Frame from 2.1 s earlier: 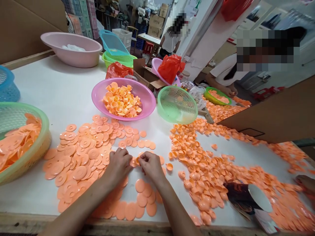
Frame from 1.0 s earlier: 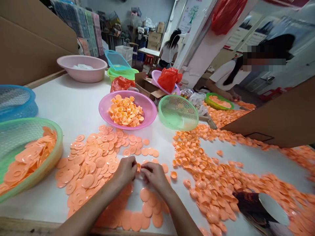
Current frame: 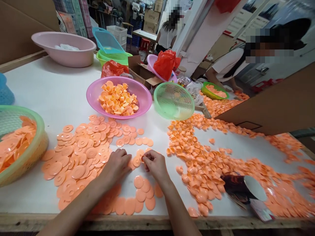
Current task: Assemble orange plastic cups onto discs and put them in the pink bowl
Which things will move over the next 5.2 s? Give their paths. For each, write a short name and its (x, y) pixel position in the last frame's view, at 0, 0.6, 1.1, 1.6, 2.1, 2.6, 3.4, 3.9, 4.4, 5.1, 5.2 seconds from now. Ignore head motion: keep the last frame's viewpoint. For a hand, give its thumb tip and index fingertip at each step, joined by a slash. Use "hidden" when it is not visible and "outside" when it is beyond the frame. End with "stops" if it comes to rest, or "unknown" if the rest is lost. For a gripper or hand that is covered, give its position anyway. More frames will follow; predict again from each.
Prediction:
orange plastic cup: (143, 159) (135, 162) (134, 158) (122, 132) hidden hidden hidden hidden hidden hidden hidden
orange plastic disc: (137, 161) (134, 164) (133, 160) (123, 135) hidden hidden hidden hidden hidden hidden hidden
orange plastic cup: hidden hidden hidden hidden (168, 149) (170, 152) (135, 167) (135, 164) (111, 94) hidden hidden
orange plastic disc: hidden hidden hidden hidden hidden (131, 156) (134, 169) (134, 166) (111, 95) hidden hidden
orange plastic cup: hidden hidden hidden hidden hidden hidden hidden hidden hidden (151, 146) (140, 145)
left hand: (127, 165)/(129, 164) (131, 163)/(132, 166) (133, 162)/(136, 160) (120, 131)/(121, 129) (125, 144)/(126, 146) (130, 159)/(128, 161) (132, 169)/(132, 172) (133, 166)/(132, 170) (119, 102)/(119, 103) (127, 151)/(130, 149) (126, 149)/(127, 148)
right hand: (144, 157)/(144, 159) (138, 162)/(139, 165) (138, 161)/(138, 163) (153, 154)/(150, 153) (172, 150)/(170, 148) (173, 150)/(169, 149) (140, 166)/(139, 169) (138, 165)/(137, 169) (170, 149)/(169, 148) (153, 145)/(152, 146) (142, 144)/(140, 145)

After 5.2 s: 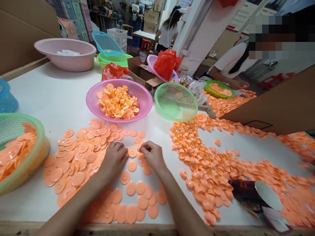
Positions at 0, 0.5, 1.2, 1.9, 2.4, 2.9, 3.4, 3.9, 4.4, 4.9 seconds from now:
orange plastic cup: (141, 149) (139, 155) (133, 154) (131, 153) (131, 158) hidden hidden hidden hidden hidden
orange plastic disc: (132, 151) (129, 153) (124, 154) (122, 150) (123, 166) hidden hidden hidden hidden hidden
orange plastic cup: hidden hidden hidden hidden hidden hidden (183, 161) (164, 162) (147, 158) (143, 160)
left hand: (127, 154)/(128, 153) (127, 156)/(130, 153) (127, 158)/(128, 159) (131, 152)/(130, 154) (127, 156)/(128, 159) (112, 131)/(112, 130) (128, 173)/(122, 150) (134, 180)/(134, 156) (126, 178)/(132, 167) (132, 182)/(135, 167)
right hand: (143, 148)/(141, 149) (142, 153)/(141, 155) (136, 152)/(137, 153) (133, 153)/(134, 155) (133, 154)/(131, 156) (185, 158)/(185, 153) (182, 162)/(182, 158) (163, 156)/(162, 155) (147, 157)/(146, 158) (143, 157)/(143, 160)

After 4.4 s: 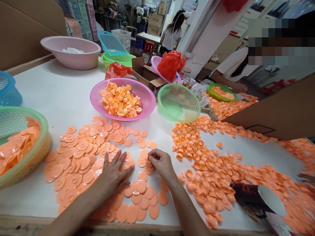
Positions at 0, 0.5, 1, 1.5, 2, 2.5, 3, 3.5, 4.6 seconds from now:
orange plastic cup: (149, 157) (145, 159) (146, 161) (138, 161) (135, 163) (135, 160) (137, 165) (133, 162) hidden
orange plastic cup: hidden hidden hidden hidden hidden hidden hidden (181, 158) (133, 154)
left hand: (127, 177)/(134, 165) (133, 181)/(137, 166) (133, 182)/(134, 169) (131, 179)/(130, 174) (130, 163)/(131, 168) (133, 162)/(133, 167) (133, 162)/(134, 165) (130, 158)/(131, 157) (130, 155)/(130, 160)
right hand: (150, 156)/(148, 157) (145, 156)/(145, 159) (149, 160)/(149, 163) (140, 160)/(139, 162) (139, 161)/(138, 164) (139, 162)/(139, 165) (151, 158)/(148, 158) (183, 157)/(181, 156) (137, 153)/(136, 155)

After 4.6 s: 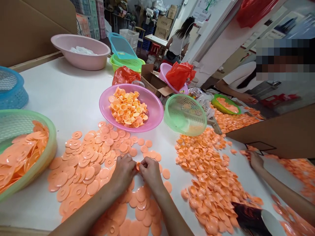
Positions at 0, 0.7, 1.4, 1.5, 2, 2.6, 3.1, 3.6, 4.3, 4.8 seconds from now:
orange plastic cup: hidden hidden (183, 167) (171, 167) (141, 167) (141, 164) (138, 166) hidden hidden hidden
orange plastic cup: hidden hidden hidden hidden hidden hidden hidden (186, 165) (148, 170) (141, 168)
left hand: (135, 166)/(135, 172) (136, 165)/(136, 169) (125, 164)/(127, 164) (127, 171)/(129, 172) (138, 168)/(137, 171) (141, 165)/(141, 165) (136, 167)/(138, 163) (125, 163)/(127, 165) (136, 169)/(137, 169) (139, 170)/(139, 170)
right hand: (142, 165)/(141, 167) (141, 165)/(139, 167) (184, 166)/(182, 166) (172, 165)/(171, 167) (145, 166)/(144, 168) (145, 165)/(143, 168) (154, 167)/(150, 167) (189, 168)/(185, 164) (150, 170)/(148, 167) (145, 170)/(144, 167)

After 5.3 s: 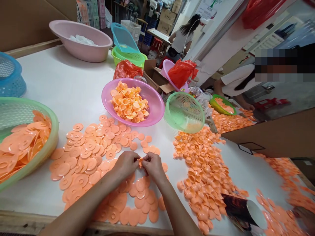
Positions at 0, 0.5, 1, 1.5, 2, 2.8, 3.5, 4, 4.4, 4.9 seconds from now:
orange plastic cup: (140, 161) (142, 160) (140, 129) hidden hidden hidden hidden hidden hidden hidden
orange plastic disc: (140, 163) (141, 161) (139, 131) hidden hidden hidden hidden hidden hidden hidden
orange plastic cup: hidden hidden hidden (172, 161) (141, 161) (140, 155) (140, 155) (130, 115) hidden hidden
orange plastic disc: hidden hidden hidden hidden (137, 161) (139, 155) (139, 157) (130, 117) hidden hidden
left hand: (137, 161)/(140, 164) (139, 160)/(139, 163) (140, 126)/(138, 127) (125, 161)/(126, 164) (135, 162)/(135, 164) (133, 158)/(134, 159) (143, 153)/(139, 156) (135, 115)/(134, 116) (138, 145)/(139, 138) (135, 158)/(134, 145)
right hand: (144, 162)/(144, 161) (144, 162)/(143, 161) (173, 153)/(171, 149) (172, 161)/(171, 157) (143, 159)/(142, 161) (144, 154)/(144, 155) (143, 154)/(142, 156) (145, 144)/(141, 136) (177, 156)/(172, 148) (177, 158)/(176, 155)

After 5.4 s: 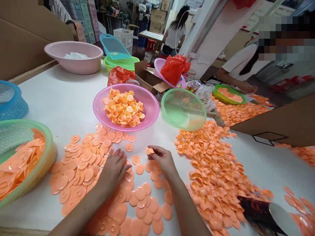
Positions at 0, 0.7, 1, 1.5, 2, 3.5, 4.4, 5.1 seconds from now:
orange plastic cup: (149, 151) (139, 148) (138, 147) (137, 147) hidden hidden hidden hidden
orange plastic cup: hidden hidden hidden hidden (186, 152) (131, 146) hidden hidden
orange plastic cup: hidden hidden hidden hidden hidden hidden (148, 153) (137, 151)
left hand: (129, 162)/(129, 156) (136, 150)/(136, 152) (135, 146)/(137, 145) (136, 147)/(136, 151) (136, 120)/(134, 115) (129, 147)/(130, 147) (134, 158)/(137, 156) (134, 152)/(136, 152)
right hand: (150, 152)/(149, 147) (142, 146)/(140, 147) (142, 146)/(139, 148) (140, 147)/(137, 148) (187, 151)/(185, 148) (132, 147)/(129, 147) (149, 153)/(148, 153) (140, 151)/(138, 154)

